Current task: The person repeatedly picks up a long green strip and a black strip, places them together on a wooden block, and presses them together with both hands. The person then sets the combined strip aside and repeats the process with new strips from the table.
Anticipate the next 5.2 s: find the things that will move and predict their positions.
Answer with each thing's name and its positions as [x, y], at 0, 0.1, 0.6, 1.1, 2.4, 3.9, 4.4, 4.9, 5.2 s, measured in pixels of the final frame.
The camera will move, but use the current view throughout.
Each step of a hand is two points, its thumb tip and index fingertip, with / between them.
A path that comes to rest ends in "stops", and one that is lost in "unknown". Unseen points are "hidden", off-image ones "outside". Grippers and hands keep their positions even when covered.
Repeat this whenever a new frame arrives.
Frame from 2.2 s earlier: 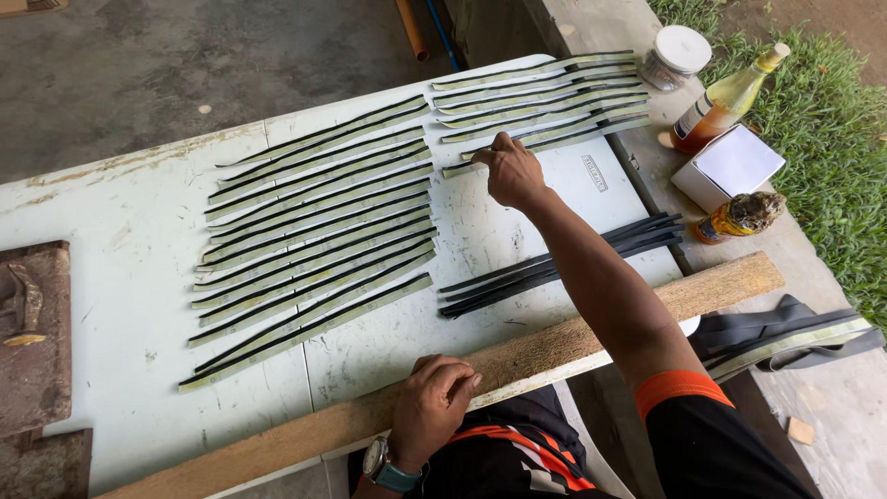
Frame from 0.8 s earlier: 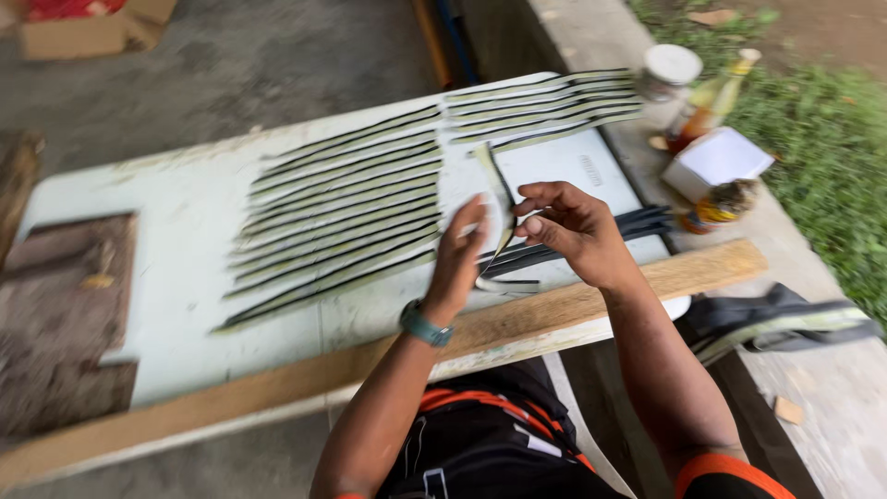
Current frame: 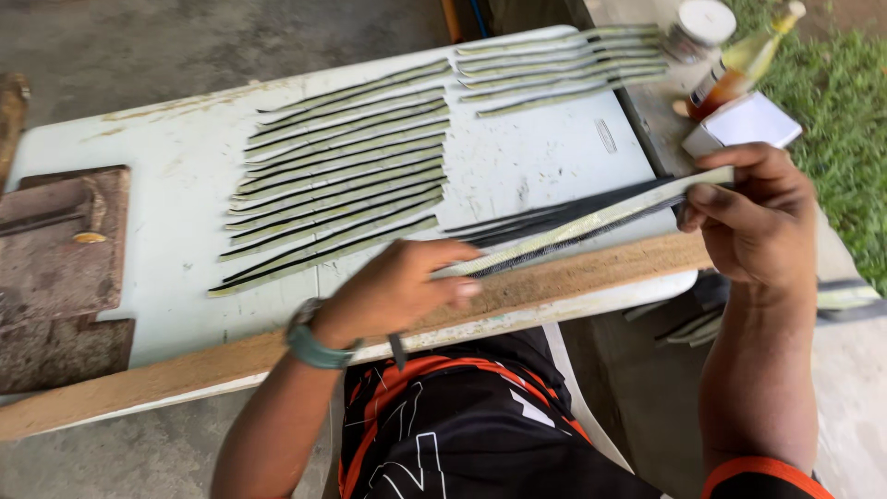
long green and black strip: [575, 229] [539, 258] [492, 281] [475, 285] [452, 287] [436, 299] [439, 300] [465, 294] [465, 292]
left hand: [476, 291]/[483, 269] [438, 301]/[445, 274] [379, 312]/[379, 307] [362, 307]/[365, 301] [560, 267]/[569, 261] [511, 285]/[518, 275] [511, 287]/[513, 280] [483, 295]/[493, 289] [484, 294]/[493, 289]
right hand: [695, 199]/[699, 184] [661, 223]/[659, 204] [611, 253]/[605, 239] [600, 257]/[598, 247] [594, 253]/[589, 246] [576, 295]/[552, 257] [557, 299]/[533, 263] [552, 307]/[522, 268] [548, 311]/[514, 273]

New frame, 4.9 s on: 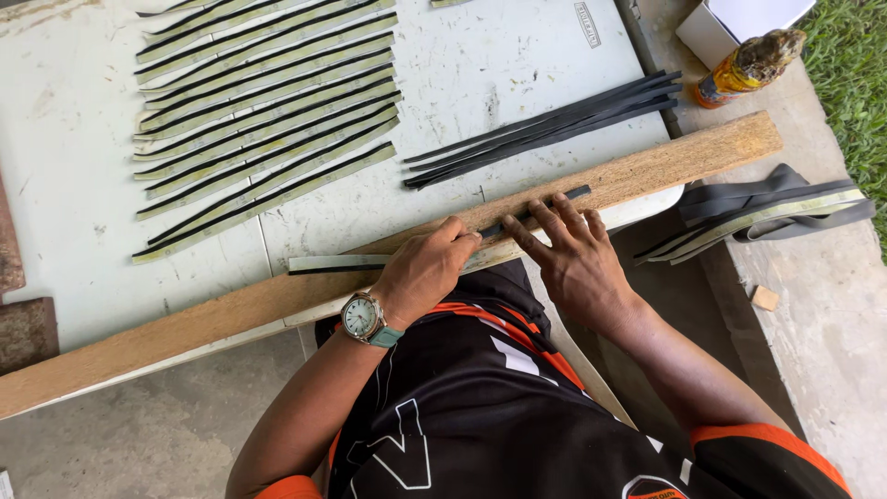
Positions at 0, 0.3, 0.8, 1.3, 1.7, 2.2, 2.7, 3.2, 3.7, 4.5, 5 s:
long green and black strip: [443, 247] [444, 245] [451, 249] [449, 250] [444, 249] [453, 249] [497, 230] [563, 205] [549, 208] [535, 212] [544, 204]
left hand: [465, 247]/[476, 238] [466, 245]/[476, 239] [436, 265]/[446, 253] [432, 265]/[442, 253] [432, 268]/[435, 254] [433, 272]/[440, 253] [484, 244]/[489, 231] [541, 217]/[544, 211] [520, 224]/[526, 211] [486, 232]/[495, 223] [487, 238]/[483, 229]
right hand: [544, 254]/[509, 213] [540, 259]/[500, 219] [517, 270]/[483, 232] [496, 278]/[463, 235] [515, 264]/[476, 228] [604, 212]/[585, 180] [647, 176]/[632, 170] [609, 231]/[579, 192] [590, 235]/[555, 198] [552, 243]/[529, 205] [542, 250]/[511, 213]

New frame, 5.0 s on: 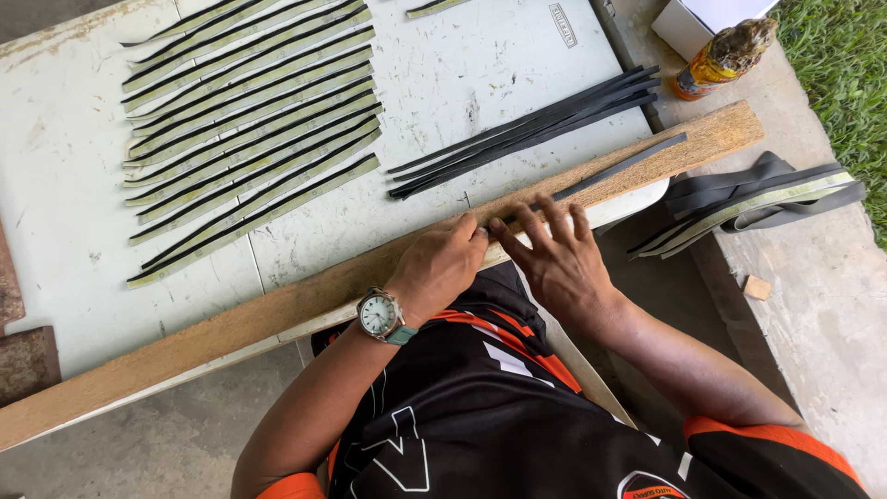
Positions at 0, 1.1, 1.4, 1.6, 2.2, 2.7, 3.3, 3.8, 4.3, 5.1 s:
long green and black strip: [527, 211] [540, 208] [544, 205] [546, 204] [554, 199] [560, 198] [572, 186] [559, 183] [536, 193] [538, 189]
left hand: [473, 246]/[469, 238] [429, 262]/[440, 256] [408, 269]/[423, 255] [408, 268]/[422, 256] [398, 270]/[407, 262] [402, 268]/[406, 263] [419, 303]/[411, 247] [403, 305]/[402, 247] [410, 312]/[405, 255] [514, 248]/[508, 215]
right hand: [527, 257]/[494, 221] [488, 274]/[462, 232] [488, 282]/[450, 241] [482, 282]/[442, 244] [462, 280]/[427, 247] [456, 283]/[416, 252] [447, 304]/[425, 253] [479, 269]/[462, 227] [620, 207]/[612, 162] [679, 164]/[681, 124]

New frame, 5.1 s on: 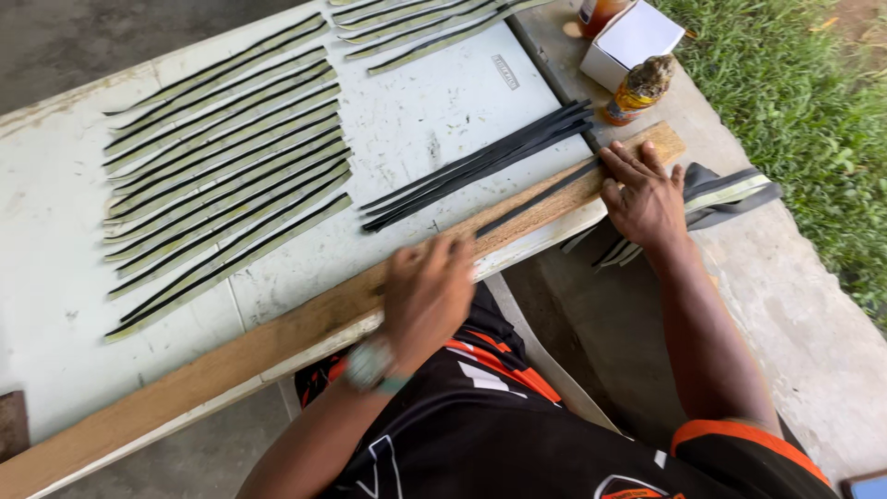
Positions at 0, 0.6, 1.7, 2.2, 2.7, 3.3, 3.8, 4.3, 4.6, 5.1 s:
long green and black strip: [499, 222] [490, 219] [478, 181] stops
long green and black strip: [443, 40] [443, 40] [443, 40] [444, 43] [359, 114] [371, 281] [484, 255] [424, 275] [423, 267] [418, 271]
left hand: [466, 271]/[458, 241] [382, 303]/[370, 276] [362, 253]/[352, 234] [345, 255]/[336, 236] [385, 125]/[383, 105] [341, 235]/[383, 242] [405, 321]/[410, 307] [317, 325]/[323, 313] [277, 324]/[271, 310] [510, 238]/[506, 221]
right hand: [607, 184]/[604, 150] [607, 169]/[603, 147] [444, 92]/[417, 87] [392, 77]/[384, 76] [383, 131]/[380, 73] [522, 156]/[512, 110] [543, 210]/[536, 200] [537, 228]/[533, 221] [534, 221]/[529, 214] [534, 222]/[525, 209]

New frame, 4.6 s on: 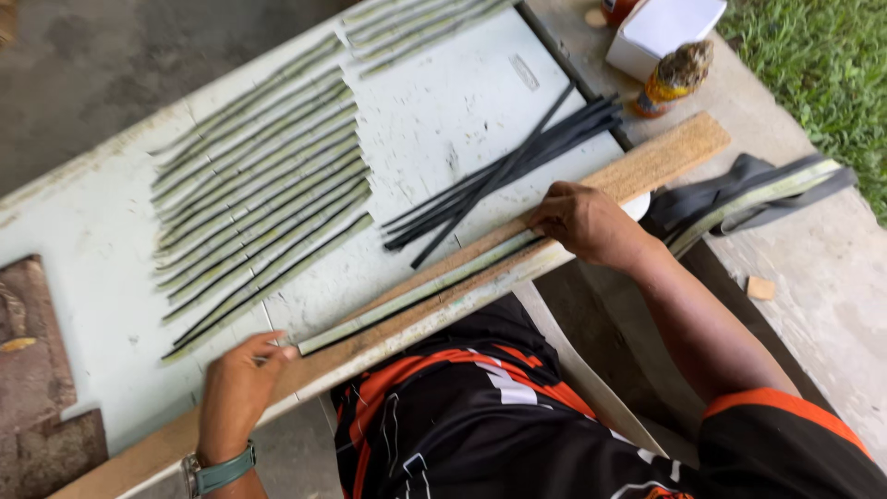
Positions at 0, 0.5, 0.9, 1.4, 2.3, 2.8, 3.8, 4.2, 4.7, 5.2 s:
long green and black strip: [419, 292] [414, 296] [405, 296] [404, 297] [398, 297] [406, 295] [399, 293] [393, 297] [401, 292] [405, 293]
left hand: [294, 348]/[289, 334] [513, 249]/[509, 231] [511, 250]/[515, 236] [509, 254]/[517, 241] [510, 253]/[506, 255] [509, 256]/[510, 257] [480, 262]/[483, 259] [461, 274]/[464, 261] [443, 281]/[453, 267] [442, 288]/[447, 275]
right hand: [539, 230]/[533, 223] [538, 231]/[528, 218] [533, 237]/[530, 228] [538, 241]/[530, 233] [545, 273]/[520, 235] [552, 278]/[532, 230] [553, 268]/[506, 237] [526, 279]/[492, 243] [505, 277]/[470, 254] [499, 291]/[459, 261]

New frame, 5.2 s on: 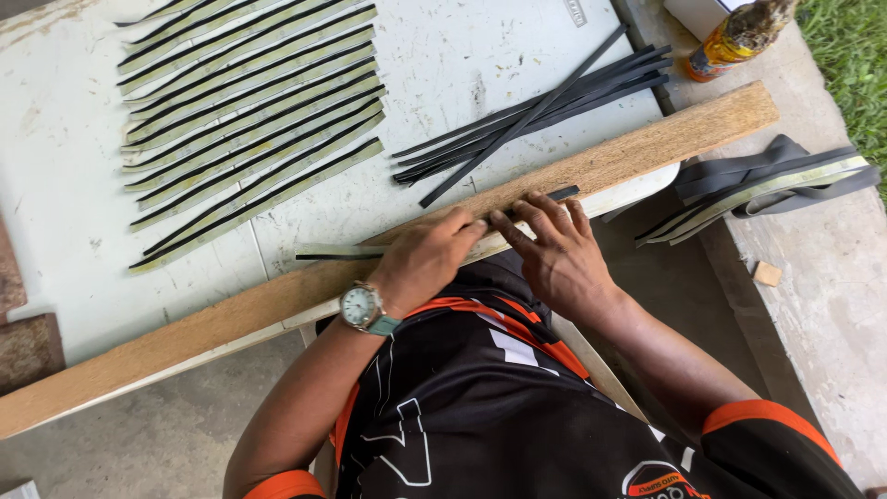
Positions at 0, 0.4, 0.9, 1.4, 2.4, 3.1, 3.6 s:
long green and black strip: [441, 238] [450, 236] [452, 236] [459, 230] [580, 180] [559, 186] [544, 187]
left hand: [469, 238]/[476, 225] [441, 243]/[458, 230] [443, 246]/[453, 231] [447, 246]/[457, 228] [568, 191]/[566, 191] [535, 199]/[542, 187] [496, 207]/[509, 196]
right hand: [529, 251]/[494, 212] [522, 259]/[482, 221] [506, 261]/[471, 224] [581, 237]/[550, 189] [649, 212]/[631, 169] [599, 212]/[568, 175] [577, 228]/[549, 184]

